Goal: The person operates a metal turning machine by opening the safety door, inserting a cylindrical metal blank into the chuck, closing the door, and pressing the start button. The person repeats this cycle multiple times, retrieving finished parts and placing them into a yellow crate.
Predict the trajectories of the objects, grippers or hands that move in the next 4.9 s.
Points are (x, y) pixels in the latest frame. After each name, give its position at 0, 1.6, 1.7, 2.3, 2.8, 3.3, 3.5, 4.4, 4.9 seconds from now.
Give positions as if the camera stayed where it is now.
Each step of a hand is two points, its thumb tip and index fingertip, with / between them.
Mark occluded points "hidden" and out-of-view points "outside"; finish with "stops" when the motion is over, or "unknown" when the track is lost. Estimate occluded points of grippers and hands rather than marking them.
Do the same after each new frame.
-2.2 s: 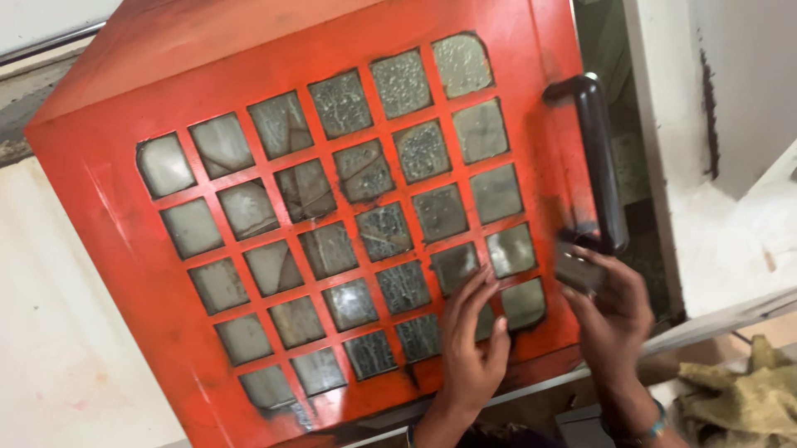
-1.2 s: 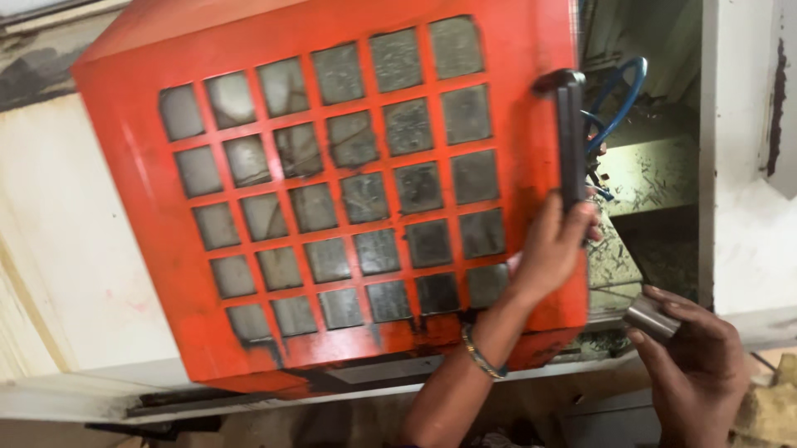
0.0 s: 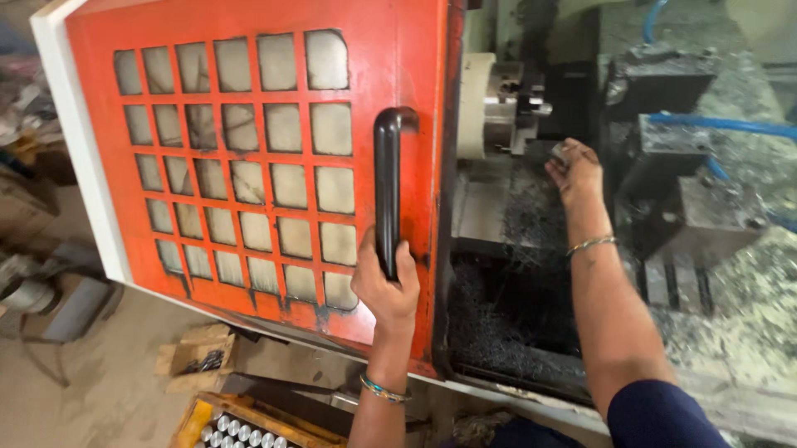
orange sliding safety door: (229, 180) (206, 192) (204, 191) (249, 213) (225, 161) (223, 158) (226, 157) (192, 96) (206, 107)
steel cylinder: (560, 154) (547, 104) (546, 106) (562, 93) (572, 85) stops
steel cylinder: (542, 109) hidden hidden hidden hidden hidden hidden hidden (742, 305)
left hand: (402, 240)/(376, 225) (380, 286)/(345, 266) (378, 287)/(344, 268) (436, 247)/(395, 229) (410, 272)/(369, 250) (399, 281)/(359, 258) (400, 280)/(359, 257) (390, 279)/(365, 245) (425, 282)/(407, 249)
right hand: (565, 136)/(565, 128) (549, 102)/(544, 106) (548, 104)/(543, 107) unknown

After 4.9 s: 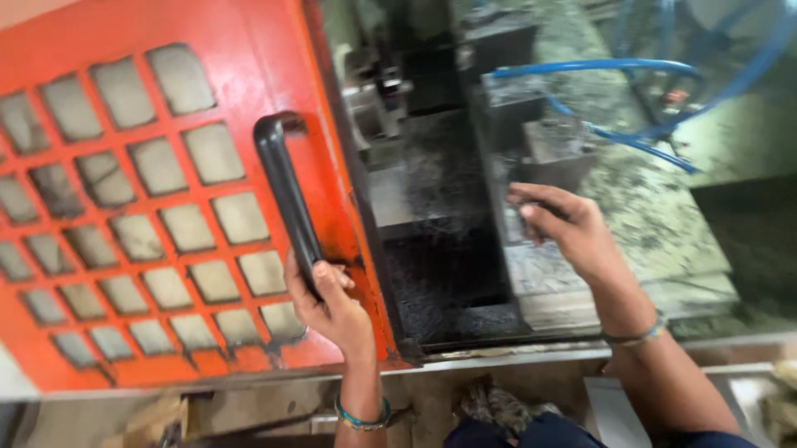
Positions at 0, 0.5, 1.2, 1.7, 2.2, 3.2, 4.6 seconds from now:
orange sliding safety door: (82, 184) (230, 167) (381, 330) stops
steel cylinder: (529, 214) outside outside outside outside outside outside
left hand: (320, 266)/(301, 246) (512, 250)/(470, 211) outside outside outside outside outside
right hand: (527, 210)/(516, 187) outside outside outside outside outside outside

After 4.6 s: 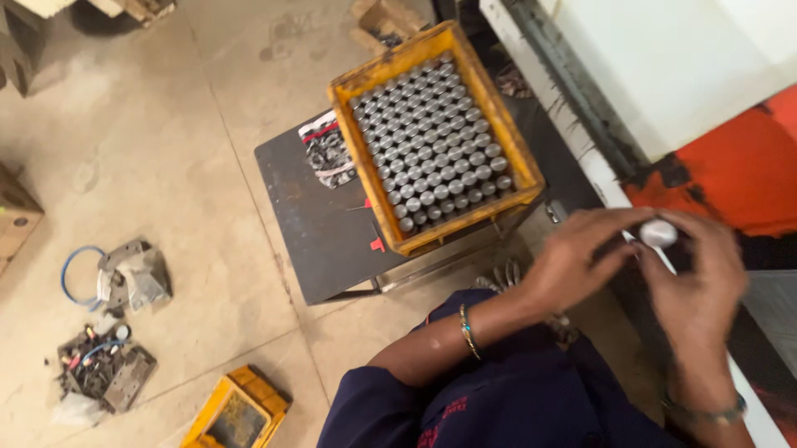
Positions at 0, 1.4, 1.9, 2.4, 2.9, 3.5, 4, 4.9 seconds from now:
steel cylinder: (658, 233) (425, 212) (418, 215) hidden hidden hidden hidden hidden
left hand: (635, 253)/(644, 216) (392, 217)/(392, 201) (389, 211)/(389, 199) (429, 192)/(426, 192) (533, 171)/(538, 160) outside outside outside
right hand: (642, 245)/(665, 219) (430, 216)/(429, 203) (418, 217)/(424, 211) (451, 235)/(450, 221) (625, 210)/(635, 193) outside outside outside

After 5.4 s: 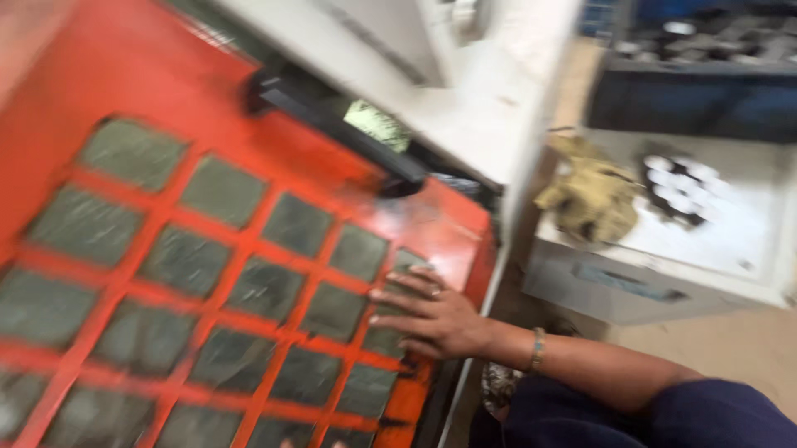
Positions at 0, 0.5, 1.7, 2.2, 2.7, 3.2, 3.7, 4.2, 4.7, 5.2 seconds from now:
steel cylinder: hidden hidden hidden hidden (652, 146) (641, 165) (609, 181) (594, 210) (539, 251) (482, 314)
right hand: (396, 342)/(373, 316) (441, 298)/(427, 258) (676, 154)/(656, 146) (673, 149)/(663, 137) (677, 151)/(654, 132) (656, 178)/(627, 152) (619, 195)/(592, 172) (609, 222)/(576, 188) (555, 248)/(530, 231) (500, 316)/(469, 289)

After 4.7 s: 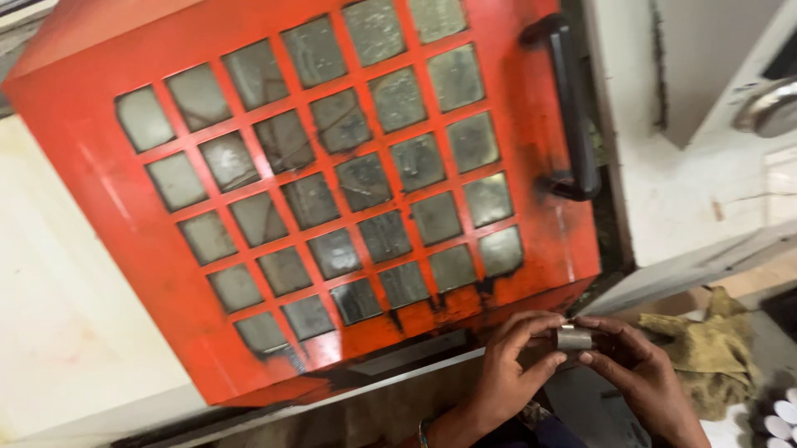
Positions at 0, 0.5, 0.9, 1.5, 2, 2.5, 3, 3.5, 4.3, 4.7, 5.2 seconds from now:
steel cylinder: (573, 339) (484, 331) (496, 323) (583, 320) (585, 294) (514, 204) (489, 195) (503, 202) (510, 194) stops
left hand: (563, 356)/(560, 322) (474, 344)/(473, 317) (486, 340)/(483, 310) (566, 339)/(568, 311) (498, 284)/(496, 258) (454, 264)/(431, 233) (464, 257)/(438, 225) (470, 257)/(440, 223) (469, 258)/(440, 225) (468, 257)/(442, 225) (466, 258)/(446, 229)
right hand: (588, 353)/(583, 324) (495, 346)/(494, 308) (503, 338)/(501, 308) (596, 338)/(588, 299) (587, 311)/(585, 276) (510, 222)/(521, 182) (484, 209)/(494, 182) (492, 210)/(505, 184) (503, 206)/(521, 176) (497, 208)/(511, 183) (500, 202)/(513, 187)

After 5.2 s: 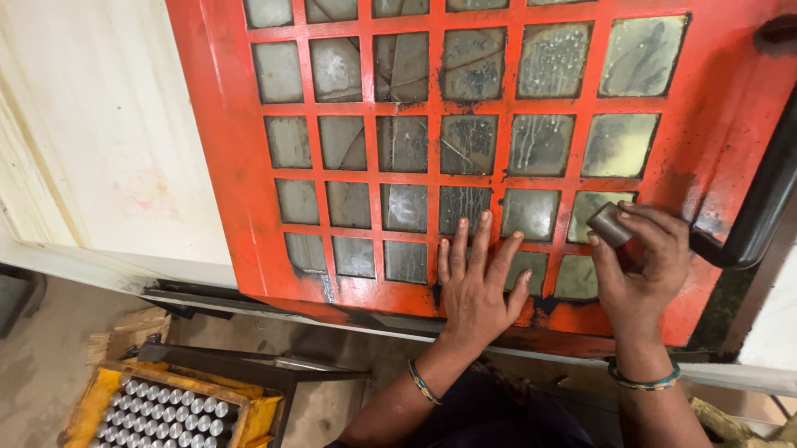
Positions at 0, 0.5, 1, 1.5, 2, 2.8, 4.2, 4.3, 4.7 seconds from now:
steel cylinder: (610, 225) (606, 225) (604, 226) (603, 227) (604, 225) (601, 224) (603, 225) (612, 230) (620, 284)
left hand: (525, 272)/(517, 233) (525, 272)/(517, 233) (524, 270)/(510, 234) (522, 271)/(518, 231) (522, 270)/(509, 233) (520, 270)/(510, 235) (519, 270)/(509, 235) (519, 269)/(508, 235) (589, 263)/(601, 238)
right hand: (594, 230)/(622, 221) (590, 231)/(615, 223) (589, 233)/(614, 223) (587, 232)/(612, 218) (588, 233)/(619, 215) (587, 231)/(614, 216) (589, 234)/(619, 216) (596, 238)/(628, 219) (604, 292)/(634, 282)

